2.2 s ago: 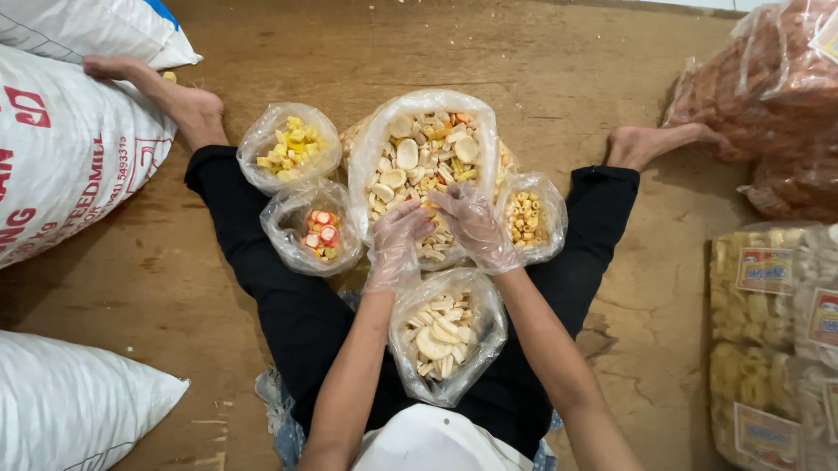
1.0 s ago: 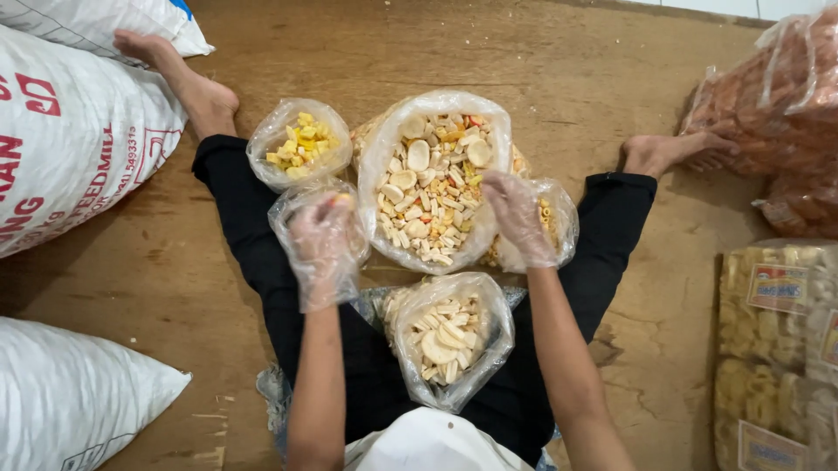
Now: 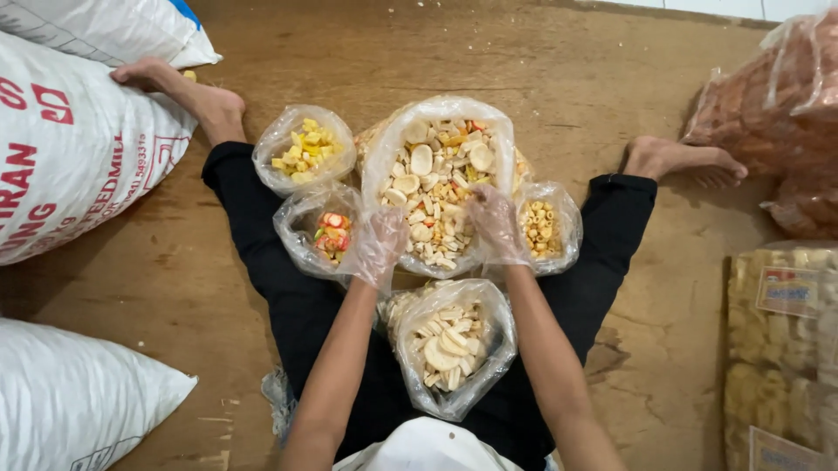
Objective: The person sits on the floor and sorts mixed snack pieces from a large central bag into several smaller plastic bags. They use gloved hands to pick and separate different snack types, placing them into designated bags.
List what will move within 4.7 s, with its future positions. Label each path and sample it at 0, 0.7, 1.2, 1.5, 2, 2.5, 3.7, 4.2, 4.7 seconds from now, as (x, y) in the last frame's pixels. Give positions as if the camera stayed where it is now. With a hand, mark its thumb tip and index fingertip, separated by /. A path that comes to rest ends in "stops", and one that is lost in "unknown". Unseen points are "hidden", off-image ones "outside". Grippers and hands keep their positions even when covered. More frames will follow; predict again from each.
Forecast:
orange and red snack pieces: hidden hidden hidden (422, 201) (443, 210) (443, 210) (377, 212) hidden hidden
left hand: (402, 220)/(400, 227) (423, 227)/(421, 230) (417, 221)/(416, 220) (418, 206)/(410, 203) (438, 216)/(440, 201) (444, 216)/(442, 201) (386, 211)/(389, 225) (420, 221)/(419, 222) (439, 218)/(440, 207)
right hand: (465, 204)/(464, 194) (471, 223)/(474, 212) (471, 221)/(472, 213) (466, 221)/(470, 209) (451, 218)/(456, 201) (450, 217)/(450, 201) (458, 221)/(456, 204) (453, 219)/(446, 209) (449, 229)/(456, 199)

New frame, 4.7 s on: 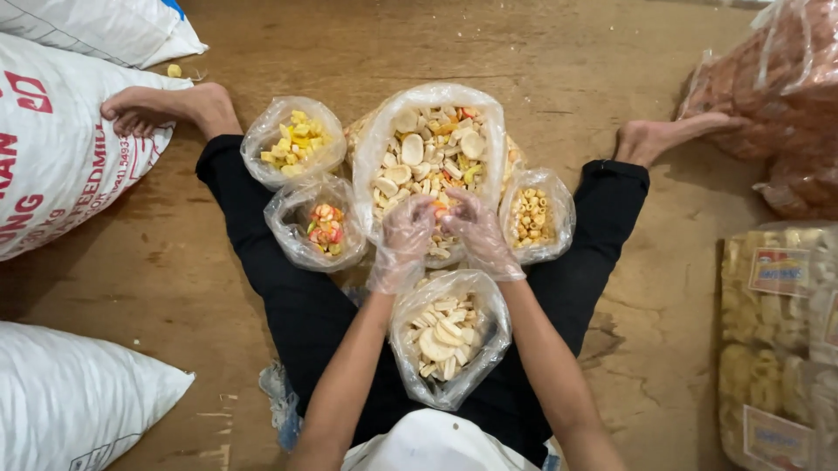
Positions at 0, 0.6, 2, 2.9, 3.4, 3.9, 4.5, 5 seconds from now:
red and white snack piece: (439, 207) (377, 212) hidden hidden hidden hidden hidden hidden
left hand: (431, 207)/(432, 196) (391, 214)/(380, 208) (404, 221)/(403, 203) (392, 333)/(394, 298) (390, 336)/(391, 316) (378, 328)/(381, 315) (402, 237)/(404, 217) (389, 214)/(388, 199)
right hand: (442, 219)/(448, 188) (465, 213)/(476, 191) (475, 233)/(470, 213) (502, 325)/(504, 320) (494, 332)/(489, 332) (486, 310)/(482, 295) (425, 232)/(409, 203) (431, 222)/(423, 212)

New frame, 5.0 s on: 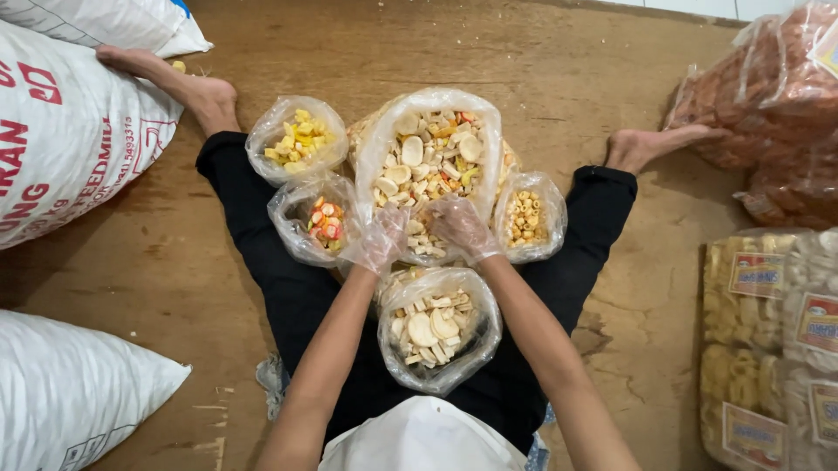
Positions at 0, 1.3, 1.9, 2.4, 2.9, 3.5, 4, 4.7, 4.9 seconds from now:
handful of white cracker sticks: hidden hidden hidden hidden (436, 241) (480, 213) (458, 327) hidden hidden
left hand: (392, 214)/(391, 201) (430, 349)/(437, 328) (412, 247)/(411, 230) (414, 236)/(403, 238) (428, 243)/(429, 235) (416, 230)/(413, 233) (432, 353)/(432, 344) (413, 329)/(426, 318) (396, 285)/(403, 276)
right hand: (431, 224)/(424, 214) (447, 357)/(429, 328) (433, 264)/(426, 236) (436, 257)/(431, 231) (438, 244)/(451, 234) (461, 225)/(468, 208) (451, 334)/(447, 314) (469, 341)/(453, 314) (477, 278)/(467, 261)

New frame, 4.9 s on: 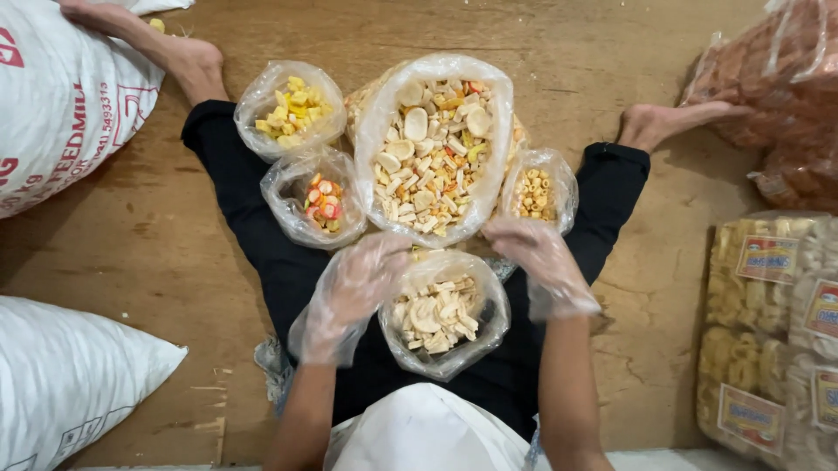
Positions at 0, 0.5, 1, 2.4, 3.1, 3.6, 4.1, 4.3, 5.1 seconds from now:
left hand: (398, 267)/(405, 257) (415, 193)/(419, 192) (424, 151)/(423, 142) (414, 154)/(411, 156) (426, 176)/(428, 181) (439, 165)/(437, 177) (428, 172)/(423, 176) (432, 175)/(433, 168) (423, 169)/(424, 160)
right hand: (482, 258)/(472, 240) (433, 155)/(432, 140) (408, 192)/(408, 172) (451, 162)/(450, 170) (522, 196)/(532, 180) (461, 184)/(453, 170) (462, 174)/(471, 169) (453, 172)/(459, 174) (440, 169)/(444, 173)

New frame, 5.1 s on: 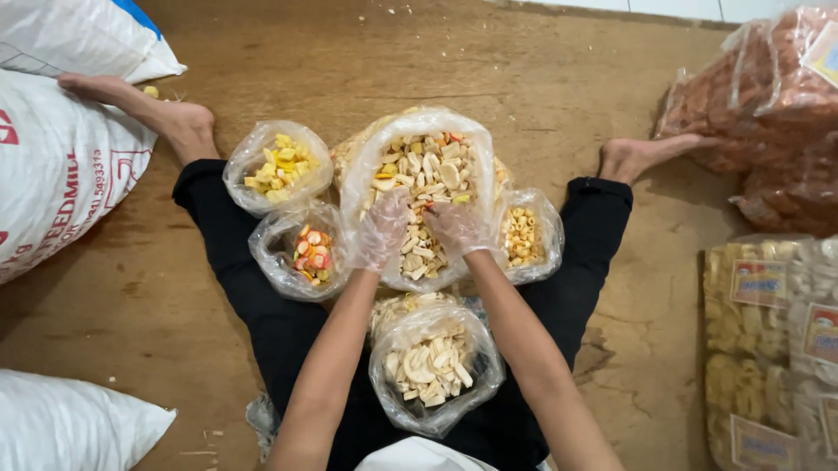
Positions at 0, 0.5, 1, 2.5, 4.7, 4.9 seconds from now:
left hand: (409, 213)/(410, 204) (404, 208)/(405, 198) (406, 210)/(410, 202) (441, 257)/(441, 250) (399, 210)/(392, 204) (401, 226)/(398, 213)
right hand: (423, 216)/(429, 218) (433, 219)/(431, 216) (434, 213)/(435, 212) (438, 238)/(433, 236) (431, 187)/(428, 173) (429, 191)/(433, 183)

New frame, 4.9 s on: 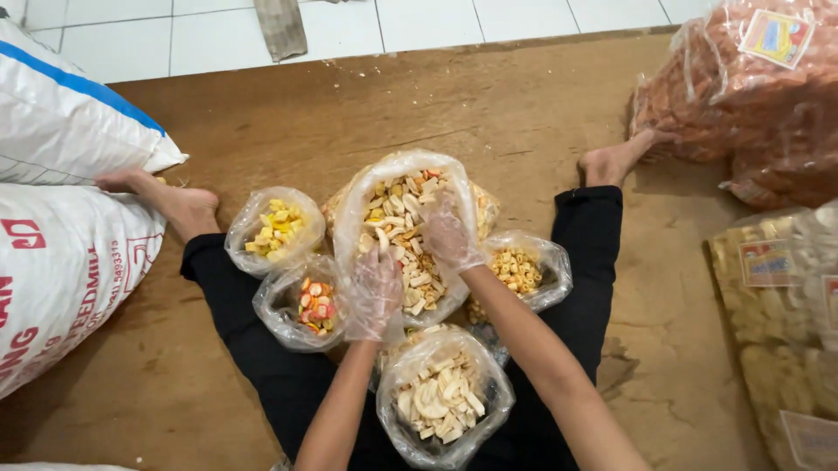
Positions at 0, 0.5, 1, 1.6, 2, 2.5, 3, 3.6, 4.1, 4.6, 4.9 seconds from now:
handful of round white crackers: (381, 239) (402, 256) (418, 254) (443, 352) (443, 418) (425, 423) stops
left hand: (395, 267)/(390, 256) (404, 271)/(402, 257) (420, 288)/(415, 273) (423, 374)/(431, 359) (421, 397)/(422, 382) (402, 381)/(402, 367) (418, 284)/(409, 275) (405, 250)/(389, 226) (409, 242)/(394, 242) (407, 245)/(406, 247) (410, 249)/(404, 247)
right hand: (421, 230)/(425, 222) (418, 259)/(420, 230) (423, 265)/(417, 252) (448, 357)/(431, 336) (448, 410)/(440, 407) (474, 379)/(459, 361) (428, 255)/(434, 249) (438, 245)/(442, 238) (431, 258)/(440, 240) (431, 253)/(433, 246) (430, 255)/(425, 250)

